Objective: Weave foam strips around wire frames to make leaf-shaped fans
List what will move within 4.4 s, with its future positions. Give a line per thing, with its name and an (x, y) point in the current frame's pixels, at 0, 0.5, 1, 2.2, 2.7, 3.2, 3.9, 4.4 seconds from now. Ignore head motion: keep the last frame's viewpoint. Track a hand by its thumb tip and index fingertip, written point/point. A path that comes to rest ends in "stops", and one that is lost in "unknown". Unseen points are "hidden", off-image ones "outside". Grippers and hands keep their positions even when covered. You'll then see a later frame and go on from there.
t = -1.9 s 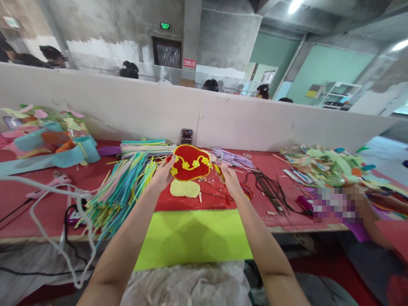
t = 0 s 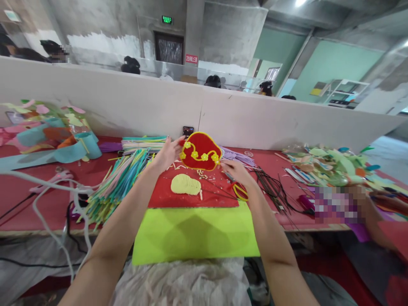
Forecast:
red fan with yellow trim and flowers: (201, 152) (205, 173) (210, 159) (194, 145) (214, 123) (215, 126) stops
left hand: (170, 137)/(186, 138) (166, 139)/(179, 139) (169, 143)/(184, 144) (187, 142)/(185, 139) (181, 150)/(181, 147) (183, 168)/(185, 166) stops
right hand: (221, 167)/(221, 171) (225, 173)/(230, 180) (227, 165)/(225, 172) (214, 166)/(216, 175) (229, 147)/(228, 151) unknown

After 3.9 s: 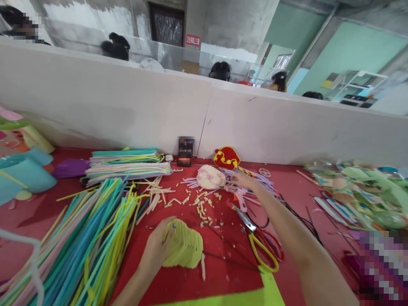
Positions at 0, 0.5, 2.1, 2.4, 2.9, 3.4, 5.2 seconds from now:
pale pink fan with flowers: (211, 178) (210, 178) (216, 158) (200, 160) (185, 155) (186, 162) (281, 266)
left hand: (172, 227)/(175, 220) (171, 228)/(174, 219) (206, 178)/(196, 164) (196, 168)/(194, 164) (177, 169)/(176, 163) (176, 176)/(175, 168) (140, 165)/(157, 156)
right hand: (231, 181)/(230, 181) (229, 181)/(230, 181) (230, 173)/(229, 169) (244, 182)/(244, 181) unknown

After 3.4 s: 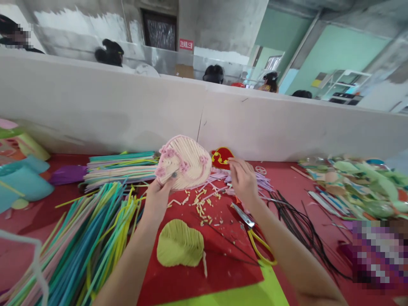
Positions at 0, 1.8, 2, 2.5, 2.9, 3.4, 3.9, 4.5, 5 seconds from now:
pale pink fan with flowers: (184, 162) (277, 256) (254, 232) (207, 183) (182, 157) (161, 160) (164, 167) (222, 143) hidden
left hand: (175, 176)/(173, 169) (140, 166)/(156, 157) unknown
right hand: (233, 168)/(229, 164) (226, 191)/(228, 197) unknown

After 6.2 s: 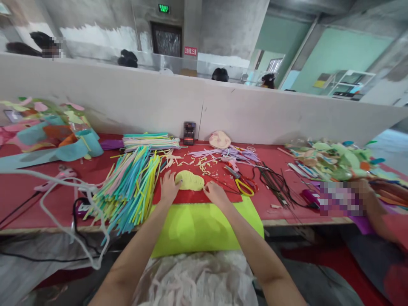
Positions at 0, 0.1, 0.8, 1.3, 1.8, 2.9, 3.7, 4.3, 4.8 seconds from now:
yellow woven fan with wire handle: (189, 181) (190, 182) (190, 182) (186, 173) (196, 154) (211, 152) (218, 156) (199, 149) (197, 150)
left hand: (181, 182)/(176, 174) (180, 182)/(176, 174) (181, 181)/(178, 178) (176, 175)/(169, 165) (182, 156)/(189, 154) (167, 140)/(181, 137) (166, 140)/(181, 137) (186, 152)/(188, 149) (181, 150)/(189, 148)
right hand: (204, 191)/(206, 191) (206, 189)/(206, 191) (207, 181)/(205, 182) (208, 181)/(206, 181) (216, 174)/(213, 172) (232, 161)/(230, 167) (232, 162)/(228, 164) (224, 163)/(220, 164) (218, 171)/(214, 168)

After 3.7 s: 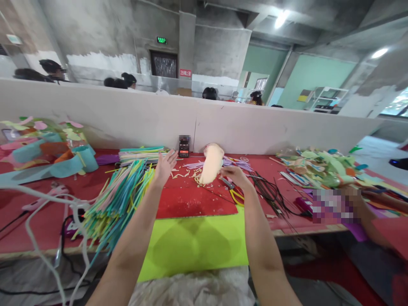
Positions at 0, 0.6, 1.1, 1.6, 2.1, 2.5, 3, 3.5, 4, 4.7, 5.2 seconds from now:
yellow woven fan with wire handle: (210, 166) (192, 160) (189, 161) (187, 162) (187, 163) (186, 163) (186, 163) (187, 163) (188, 163) (191, 162) (201, 167)
left hand: (160, 152)/(175, 149) (179, 163)/(181, 160) (175, 161)/(182, 159) (186, 160)/(182, 155) (186, 160)/(182, 158) (185, 161)/(180, 158) (186, 162)/(182, 159) (187, 161)/(183, 158) (188, 161)/(184, 158) (166, 156)/(183, 156) (158, 150)/(173, 149)
right hand: (223, 171)/(220, 174) (215, 173)/(212, 173) (210, 180)/(207, 178) (205, 185)/(203, 180) (203, 185)/(200, 187) (204, 184)/(201, 183) (202, 183)/(199, 186) (204, 184)/(201, 185) (202, 183)/(199, 186) (204, 183)/(202, 185) (223, 181)/(223, 185)

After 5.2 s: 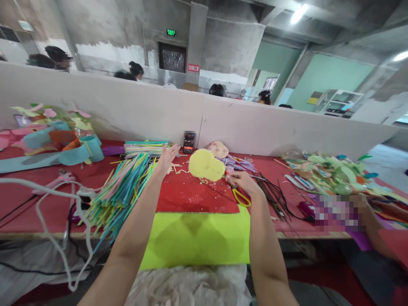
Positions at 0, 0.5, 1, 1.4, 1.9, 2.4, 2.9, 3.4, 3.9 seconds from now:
yellow woven fan with wire handle: (207, 165) (206, 171) (199, 164) (191, 157) (182, 157) (185, 157) (190, 158) (186, 157) (181, 158)
left hand: (164, 145)/(179, 145) (167, 146)/(181, 146) (167, 149)/(180, 148) (188, 163)/(193, 161) (184, 161)/(183, 156) (187, 160)/(187, 156) (191, 162)/(191, 158) (188, 161)/(187, 157) (183, 160)/(182, 157)
right hand: (228, 181)/(228, 184) (226, 178)/(224, 182) (221, 175)/(220, 179) (205, 176)/(202, 178) (215, 196)/(217, 192) (215, 193)/(216, 188) (195, 196)/(192, 196) (202, 190)/(199, 187) (218, 190)/(217, 190)

